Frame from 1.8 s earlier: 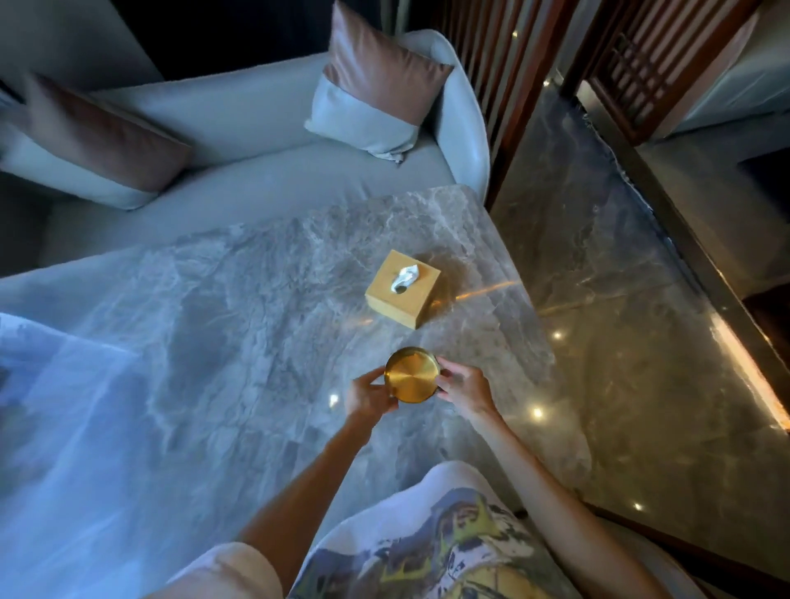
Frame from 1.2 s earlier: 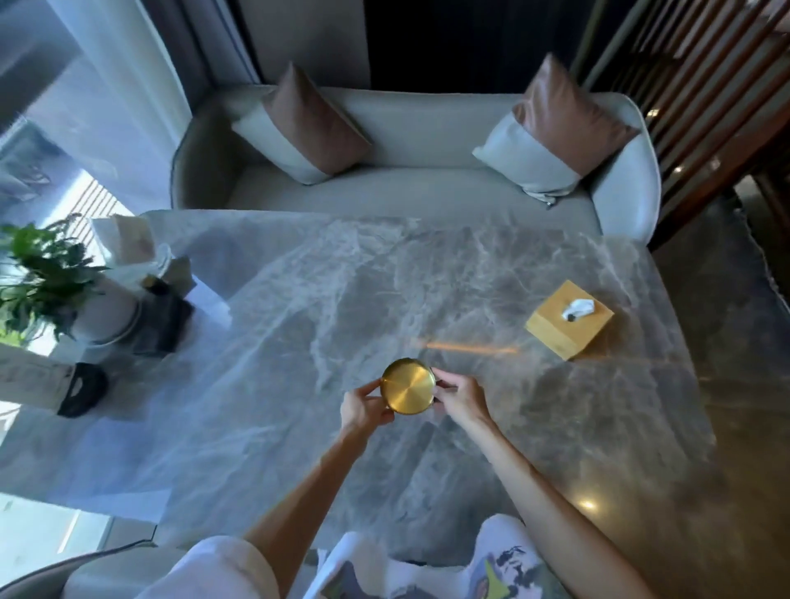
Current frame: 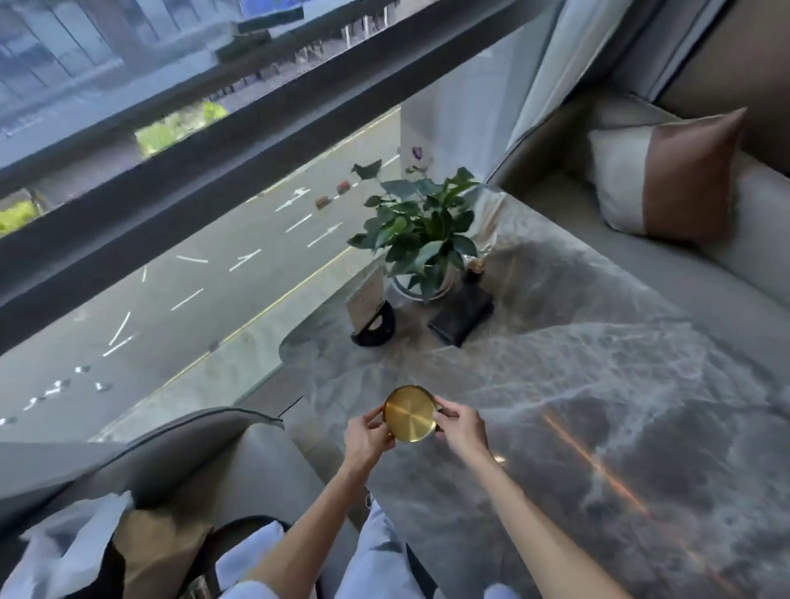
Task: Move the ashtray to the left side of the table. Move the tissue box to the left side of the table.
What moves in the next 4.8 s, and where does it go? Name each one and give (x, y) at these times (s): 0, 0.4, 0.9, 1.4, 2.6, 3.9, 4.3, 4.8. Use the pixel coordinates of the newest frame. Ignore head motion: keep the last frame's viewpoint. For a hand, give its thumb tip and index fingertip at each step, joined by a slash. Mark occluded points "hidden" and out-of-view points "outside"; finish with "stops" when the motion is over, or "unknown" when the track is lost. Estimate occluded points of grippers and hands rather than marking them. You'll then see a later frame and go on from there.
round gold metal ashtray: (410, 413) (358, 375) (342, 369) stops
left hand: (385, 429)/(383, 408) (336, 384)/(337, 371) (318, 378)/(321, 362) (317, 378)/(318, 363) (315, 369)/(310, 366) outside outside (782, 563)/outside
right hand: (435, 414)/(434, 396) (379, 373)/(380, 359) (363, 366)/(365, 353) (362, 370)/(365, 358) (371, 365)/(373, 363) outside outside outside

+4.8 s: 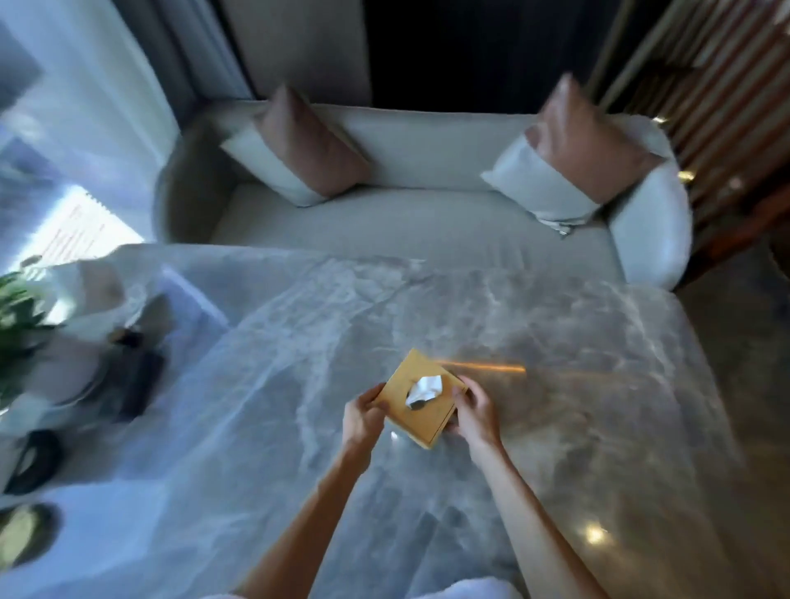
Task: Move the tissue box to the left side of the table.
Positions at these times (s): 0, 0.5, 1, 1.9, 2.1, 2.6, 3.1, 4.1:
square yellow tissue box: (420, 398) (97, 502) (68, 479) (63, 472) (59, 474) stops
left hand: (384, 412)/(399, 392) (44, 553)/(43, 524) (18, 511)/(31, 500) (16, 504)/(26, 491) (12, 505)/(20, 492) (6, 505)/(14, 493) outside/(8, 485) (1, 507)/(14, 486)
right hand: (452, 386)/(454, 376) (144, 469)/(147, 454) (105, 447)/(106, 436) (98, 443)/(95, 433) (93, 445)/(94, 433) (92, 445)/(88, 434) (76, 476)/(116, 440) (73, 476)/(110, 438)

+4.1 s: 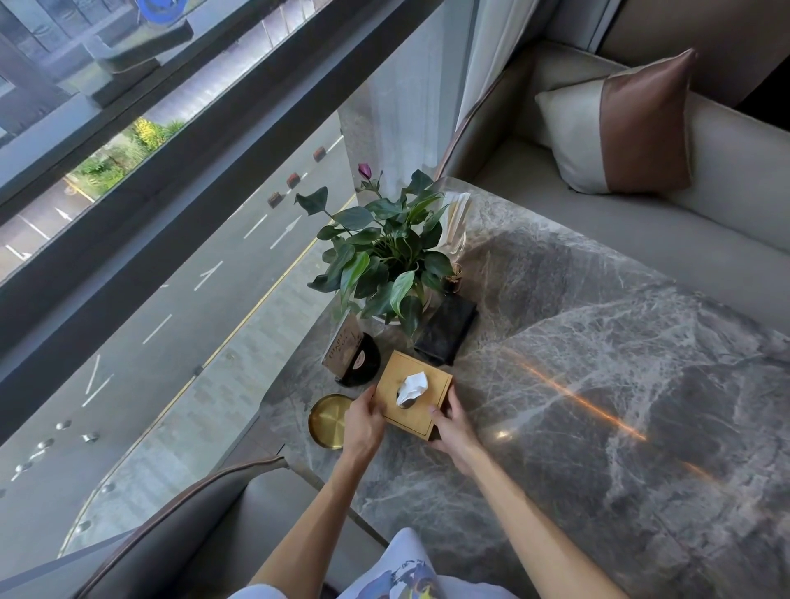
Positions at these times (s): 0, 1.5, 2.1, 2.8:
left hand: (379, 406)/(376, 387) (393, 418)/(390, 378) (390, 419)/(392, 378) (326, 443)/(317, 424)
right hand: (428, 406)/(448, 380) (412, 425)/(441, 378) (411, 427)/(440, 380) (365, 452)/(365, 436)

